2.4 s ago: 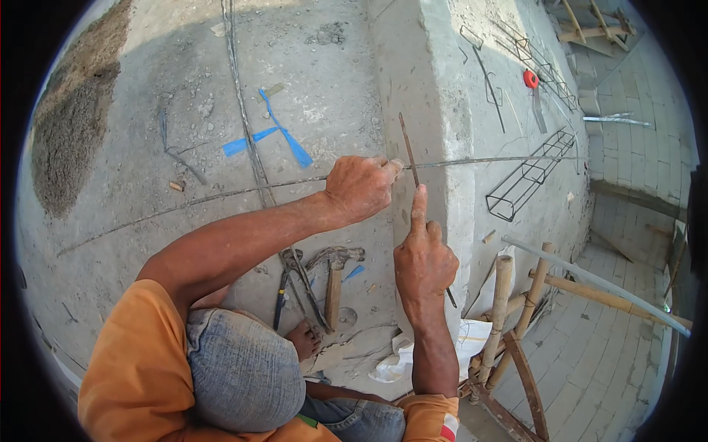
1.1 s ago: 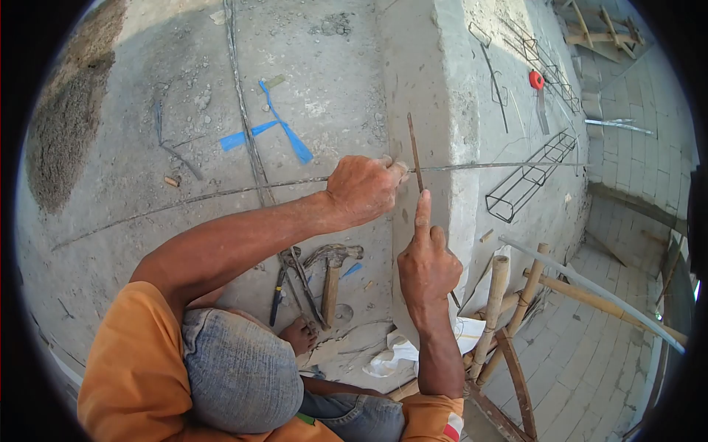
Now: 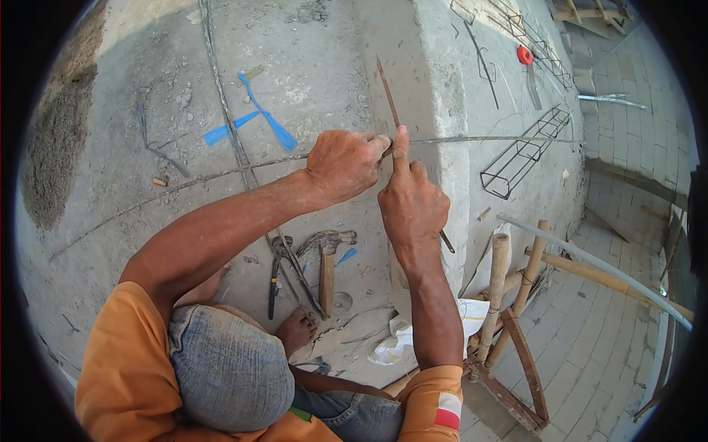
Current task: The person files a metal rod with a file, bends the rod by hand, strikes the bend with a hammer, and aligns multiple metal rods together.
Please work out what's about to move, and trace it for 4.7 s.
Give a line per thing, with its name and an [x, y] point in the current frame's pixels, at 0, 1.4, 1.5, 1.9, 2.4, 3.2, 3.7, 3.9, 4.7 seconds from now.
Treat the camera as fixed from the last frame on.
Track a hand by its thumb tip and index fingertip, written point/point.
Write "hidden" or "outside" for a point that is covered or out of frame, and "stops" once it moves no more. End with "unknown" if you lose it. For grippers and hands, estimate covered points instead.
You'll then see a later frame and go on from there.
hacksaw with rusty orange frame: [399, 130] [403, 141] [411, 167] [410, 160] [405, 149] [410, 166] [400, 131] [405, 150] [399, 127]
right hand: [406, 189]/[407, 139] [407, 196]/[410, 145] [410, 209]/[415, 160] [414, 216]/[418, 165] [409, 203]/[416, 152] [408, 211]/[414, 161] [406, 189]/[411, 138] [409, 197]/[415, 146] [406, 188]/[409, 135]

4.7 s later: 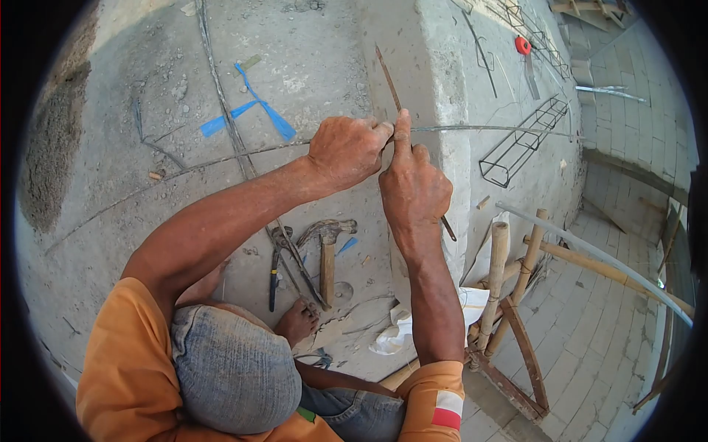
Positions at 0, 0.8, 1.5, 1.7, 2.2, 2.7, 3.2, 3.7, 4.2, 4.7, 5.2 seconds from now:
hacksaw with rusty orange frame: [400, 114] [415, 163] [414, 148] [412, 151] [399, 108] [414, 155] [403, 116] [415, 158] [402, 115] [410, 146] [405, 125]
right hand: [407, 175]/[411, 122] [416, 212]/[423, 162] [416, 199]/[421, 148] [412, 203]/[419, 152] [408, 166]/[410, 115] [414, 200]/[420, 152] [409, 175]/[412, 124] [414, 202]/[419, 153] [407, 169]/[410, 118] [415, 190]/[419, 140] [410, 179]/[414, 132]

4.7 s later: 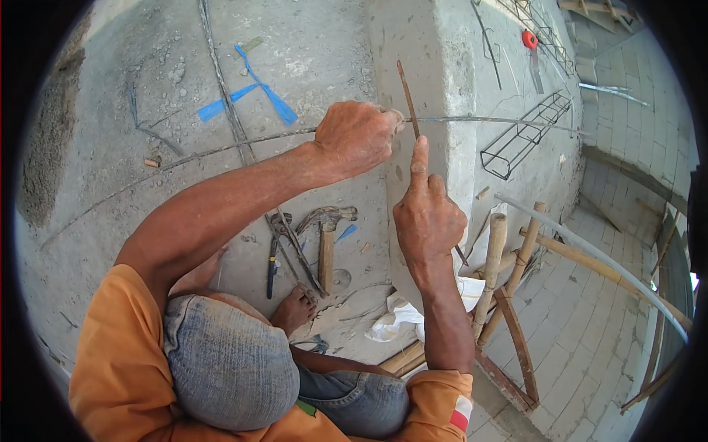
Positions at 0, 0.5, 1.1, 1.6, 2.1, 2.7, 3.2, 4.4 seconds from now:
hacksaw with rusty orange frame: [418, 136] [413, 114] [409, 100] [419, 136] [409, 103] [414, 117] [416, 127] [411, 109]
right hand: [421, 181]/[428, 131] [416, 170]/[423, 122] [414, 160]/[418, 108] [419, 175]/[422, 125] [415, 159]/[417, 106] [415, 176]/[423, 124] [415, 174]/[421, 123] [417, 168]/[422, 114]

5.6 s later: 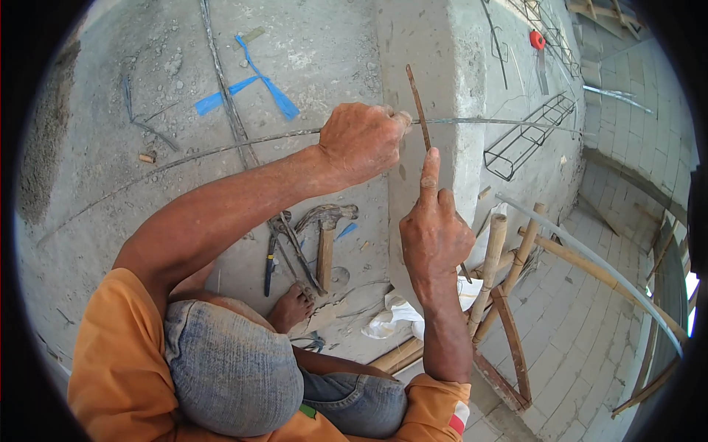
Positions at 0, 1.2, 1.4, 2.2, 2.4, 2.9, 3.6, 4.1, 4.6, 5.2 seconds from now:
hacksaw with rusty orange frame: [428, 148] [425, 138] [420, 112] [426, 136] [423, 127] [424, 125] [352, 238] [346, 262] stops
long thin steel rod: [361, 126] [363, 121] [363, 127] [362, 119] [362, 123] [365, 124] [424, 147] [444, 359] [342, 441] [180, 369]
left hand: [387, 133]/[390, 127] [391, 134]/[397, 126] [389, 127]/[395, 116] [388, 127]/[387, 124] [391, 128]/[394, 122] [391, 122]/[399, 116] [432, 163]/[427, 137] [433, 387]/[455, 364] [145, 418]/[133, 416] [71, 337]/[65, 343]
right hand: [426, 195]/[436, 145] [425, 203]/[436, 150] [424, 169]/[434, 114] [425, 186]/[433, 133] [422, 188]/[435, 133] [432, 181]/[448, 128] [362, 278]/[377, 260] [598, 300]/[619, 277] [538, 346]/[558, 323] [409, 329]/[441, 317]

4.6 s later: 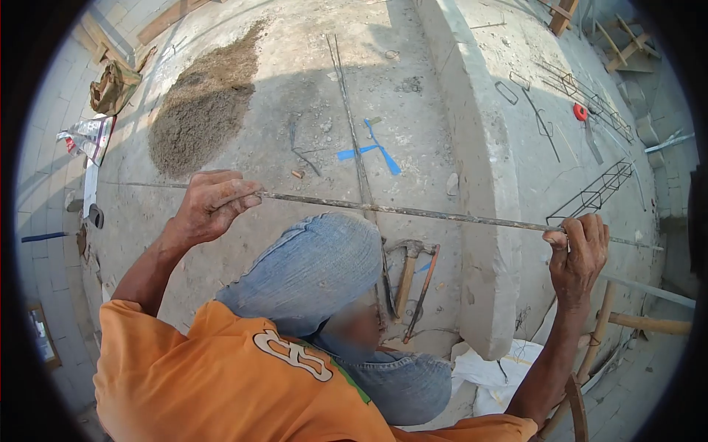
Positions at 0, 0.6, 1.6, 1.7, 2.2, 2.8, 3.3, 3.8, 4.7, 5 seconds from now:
long thin steel rod: [374, 208] [299, 202] [289, 179] [287, 183] [277, 188] [276, 189] [285, 180] [304, 175] [331, 117] [356, 80]
left hand: [256, 199]/[258, 185] [217, 187]/[220, 175] [196, 162]/[192, 154] [194, 163]/[189, 154] [187, 172]/[181, 166] [184, 184]/[178, 183] [188, 200]/[180, 202] [198, 200]/[194, 203] [192, 185]/[184, 203] [209, 164]/[199, 187]
right hand: [536, 229]/[563, 231] [440, 230]/[466, 236] [434, 217]/[459, 218] [430, 221]/[451, 222] [436, 234]/[441, 233] [435, 255]/[432, 246] [419, 247]/[422, 251] [427, 240]/[433, 246] [487, 256]/[490, 284] [491, 241]/[491, 270]

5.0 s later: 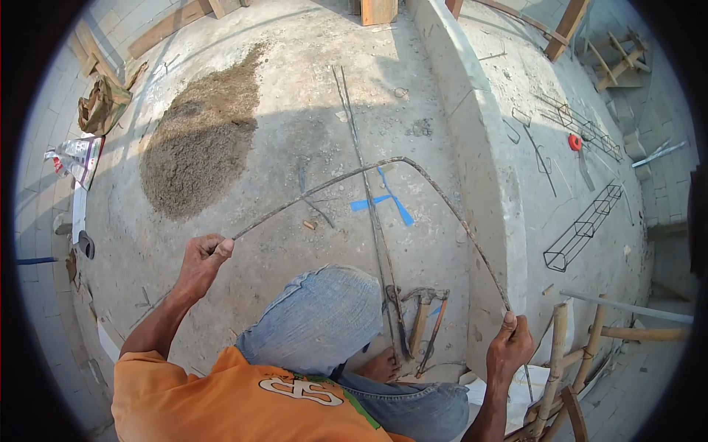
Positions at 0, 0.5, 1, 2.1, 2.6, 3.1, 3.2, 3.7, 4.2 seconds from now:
long thin steel rod: [400, 159] [440, 122] [508, 71] [282, 129] [390, 204] [391, 225] [390, 223] [385, 222] [384, 208]
cut length of steel rod: hidden hidden hidden [591, 313] [560, 311] [529, 273] [528, 270] [527, 256] [513, 246]
left hand: [232, 239]/[219, 259] [265, 225]/[243, 248] [324, 218]/[304, 244] [257, 133]/[227, 140] [379, 203]/[366, 187] [379, 226]/[382, 220] [377, 228]/[382, 224] [372, 234]/[377, 230] [370, 230]/[373, 226]
right hand: [512, 309]/[510, 331] [501, 303]/[495, 321] [485, 287]/[472, 303] [575, 343]/[564, 353] [562, 321]/[559, 324] [542, 280]/[539, 279] [542, 275]/[539, 273] [544, 261]/[546, 256] [498, 301]/[500, 295]

